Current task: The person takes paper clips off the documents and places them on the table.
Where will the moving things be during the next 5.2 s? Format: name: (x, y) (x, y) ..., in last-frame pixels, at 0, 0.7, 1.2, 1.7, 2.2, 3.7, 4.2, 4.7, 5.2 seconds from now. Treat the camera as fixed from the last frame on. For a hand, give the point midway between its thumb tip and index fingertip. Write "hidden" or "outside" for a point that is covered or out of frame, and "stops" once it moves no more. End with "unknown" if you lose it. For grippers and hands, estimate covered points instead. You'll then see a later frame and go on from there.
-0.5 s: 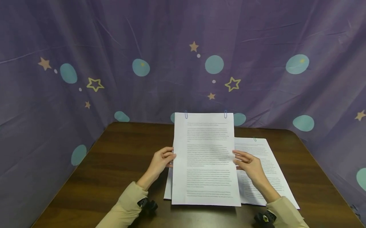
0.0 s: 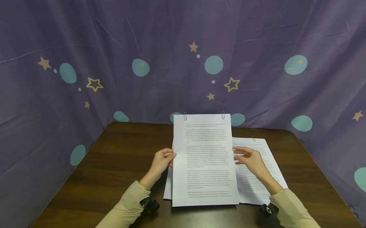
blue paper clip: (223, 115) (225, 116) (227, 114) (227, 115) (230, 117) (266, 136) (276, 150) (281, 156) (283, 158)
right hand: (230, 151) (231, 118) (224, 113) (224, 113) (225, 114) (262, 134) (274, 149) (279, 158) (282, 162)

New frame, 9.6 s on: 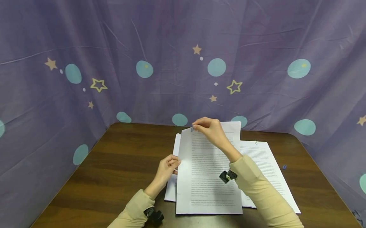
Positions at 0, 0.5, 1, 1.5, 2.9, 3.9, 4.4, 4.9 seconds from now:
white printed document: (210, 167) (208, 166) (205, 165) stops
blue paper clip: (192, 129) (199, 124) (216, 128) (235, 135) (277, 158) (289, 168) stops
right hand: (189, 125) (197, 121) (214, 124) (233, 131) (275, 155) (285, 167) (290, 170) (289, 169)

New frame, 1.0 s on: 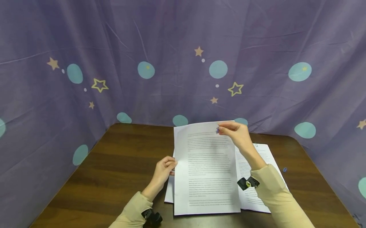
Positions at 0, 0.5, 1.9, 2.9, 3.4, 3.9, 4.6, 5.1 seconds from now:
blue paper clip: (218, 130) (236, 137) (278, 160) (289, 170) (291, 172) (289, 172) hidden hidden
right hand: (215, 126) (235, 133) (276, 157) (286, 169) (290, 172) (289, 171) (277, 161) (261, 156)

